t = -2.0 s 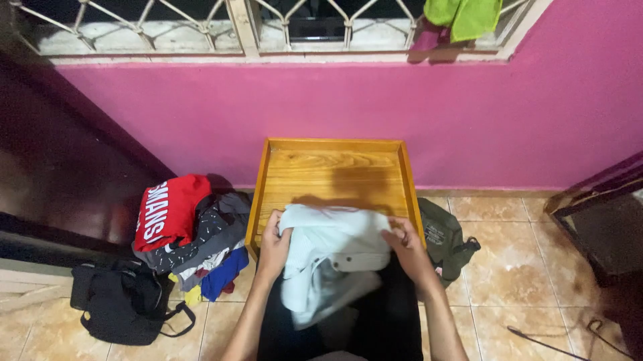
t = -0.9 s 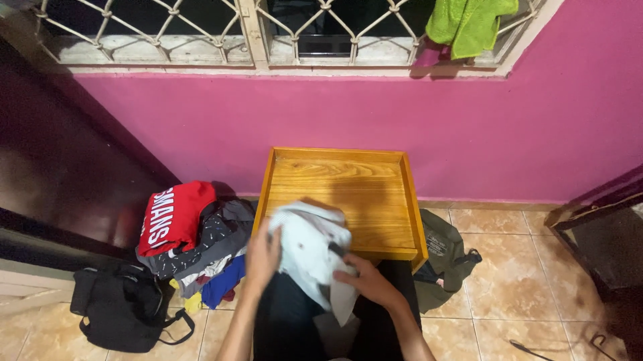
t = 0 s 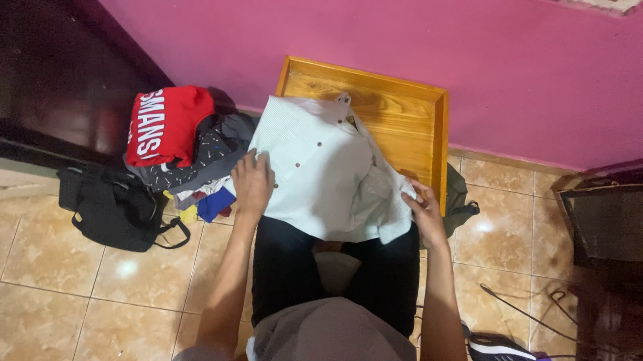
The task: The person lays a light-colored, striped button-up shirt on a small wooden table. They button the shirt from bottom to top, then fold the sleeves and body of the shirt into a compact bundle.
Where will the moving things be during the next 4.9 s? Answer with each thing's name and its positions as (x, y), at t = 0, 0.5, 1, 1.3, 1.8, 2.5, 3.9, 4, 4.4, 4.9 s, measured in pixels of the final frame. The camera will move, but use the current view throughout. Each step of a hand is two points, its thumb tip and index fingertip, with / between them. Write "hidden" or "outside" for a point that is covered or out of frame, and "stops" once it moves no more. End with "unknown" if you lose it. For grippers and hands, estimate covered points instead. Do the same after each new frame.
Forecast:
light striped button-up shirt: (323, 170) (312, 169) (315, 178) (335, 178) (343, 168) (362, 164) (421, 69) (448, 56) (372, 125) (359, 154)
left hand: (269, 170)/(266, 157) (355, 197)/(348, 189) (372, 230)/(365, 183) (297, 197)/(295, 188) (272, 165)/(235, 139) (300, 171)/(302, 179) outside outside (250, 184)/(261, 176) (245, 198)/(242, 192)
right hand: (402, 194)/(411, 178) (369, 191)/(368, 169) (359, 183)/(364, 172) (422, 165)/(432, 161) (422, 169)/(438, 172) (451, 175)/(463, 150) outside outside (453, 224)/(485, 208) (437, 234)/(443, 234)

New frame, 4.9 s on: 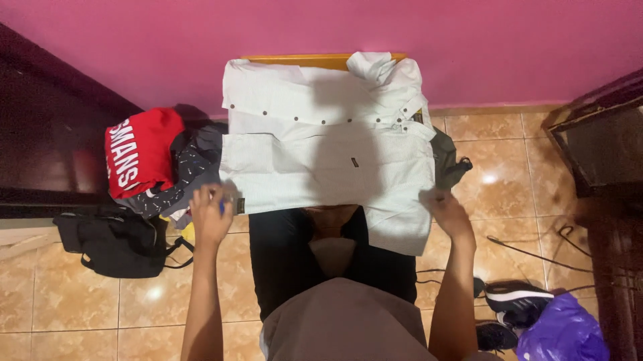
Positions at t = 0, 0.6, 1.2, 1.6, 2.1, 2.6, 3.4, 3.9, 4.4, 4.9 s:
light striped button-up shirt: (330, 135) (331, 134) (326, 132) (331, 135) (332, 137) (330, 133) (331, 138) (328, 140) (332, 149) (328, 145)
left hand: (229, 203)/(226, 198) (237, 128)/(230, 127) (235, 108)/(231, 100) (246, 139)/(245, 131) (235, 149)/(231, 141) (219, 142)/(220, 136) (243, 197)/(237, 205) (231, 207)/(219, 196) (237, 210)/(225, 201) (228, 211)/(228, 203)
right hand: (422, 196)/(429, 195) (413, 127)/(416, 114) (420, 110)/(419, 106) (412, 124)/(422, 113) (424, 134)/(423, 128) (418, 126)/(423, 121) (408, 206)/(418, 212) (432, 212)/(455, 192) (426, 226)/(436, 209) (429, 224)/(427, 219)

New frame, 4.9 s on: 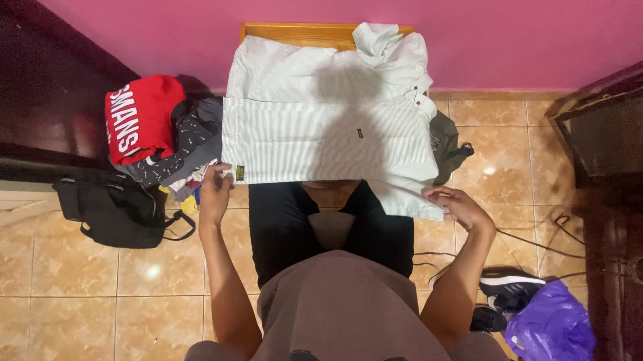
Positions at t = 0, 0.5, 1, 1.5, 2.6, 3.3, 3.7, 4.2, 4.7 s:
left hand: (229, 176)/(229, 169) (233, 112)/(233, 96) (246, 112)/(242, 99) (246, 113)/(244, 103) (243, 112)/(243, 108) (245, 112)/(241, 109) (245, 115)/(241, 108) (248, 112)/(238, 109) (241, 113)/(238, 110)
right hand: (429, 196)/(427, 193) (353, 148)/(352, 142) (253, 104)/(246, 93) (255, 101)/(256, 103) (244, 104)/(248, 106) (241, 107)/(247, 107) (248, 108)/(251, 106) (246, 104)/(248, 106) (243, 110)/(245, 108)

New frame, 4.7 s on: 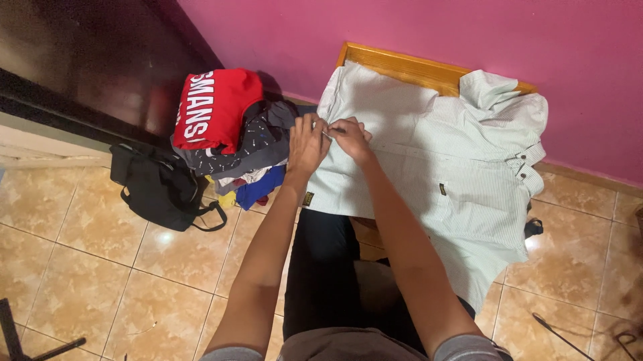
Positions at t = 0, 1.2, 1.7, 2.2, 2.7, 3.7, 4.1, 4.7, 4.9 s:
left hand: (324, 135)/(323, 132) (325, 134)/(324, 131) (321, 132)/(321, 128) (327, 135)/(327, 128) (328, 133)/(335, 118) (346, 143)/(347, 139) (346, 141)/(347, 140) stops
right hand: (325, 132)/(326, 130) (326, 130)/(329, 127) (328, 129)/(330, 128) (330, 128)/(330, 128) (369, 139)/(366, 133) (351, 137)/(352, 135) (349, 131)/(350, 131) (346, 135)/(348, 134) (346, 137)/(347, 135)

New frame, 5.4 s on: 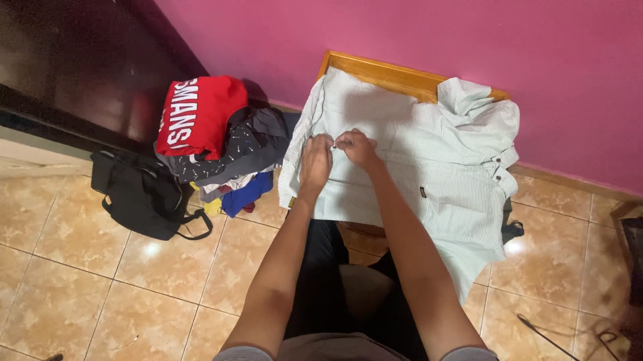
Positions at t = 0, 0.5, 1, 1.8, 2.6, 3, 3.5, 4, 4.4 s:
left hand: (328, 147)/(331, 146) (334, 149)/(333, 144) (353, 160)/(361, 150) (362, 153)/(363, 151) (367, 154)/(365, 152) stops
right hand: (334, 142)/(334, 142) (337, 140)/(337, 140) (370, 158)/(371, 154) (370, 148)/(368, 150) (365, 152)/(364, 149) (365, 150)/(365, 147) (369, 148)/(370, 147) (368, 145)/(370, 143) (369, 149)/(371, 149)

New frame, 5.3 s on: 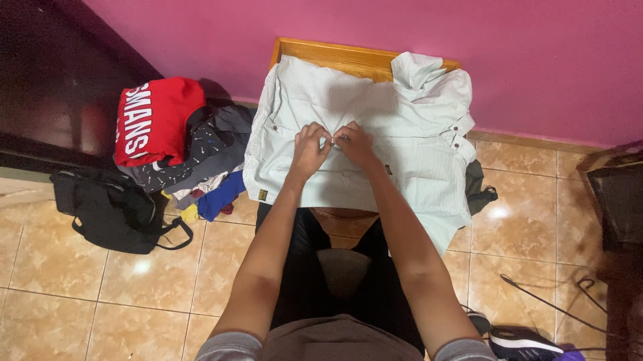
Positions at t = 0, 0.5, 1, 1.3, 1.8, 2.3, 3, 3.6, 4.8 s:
left hand: (331, 141)/(330, 141) (336, 142)/(332, 139) (328, 145)/(335, 132) (355, 148)/(357, 140) (358, 147)/(358, 145) (356, 142)/(358, 138) (355, 142)/(355, 136) (359, 142)/(359, 138) (358, 143)/(358, 142)
right hand: (334, 139)/(335, 140) (338, 133)/(335, 134) (367, 145)/(363, 138) (365, 148)/(366, 144) (362, 138)/(364, 141) (359, 135)/(358, 135) (360, 136)/(366, 143) (360, 135)/(365, 137) (360, 141)/(363, 139)

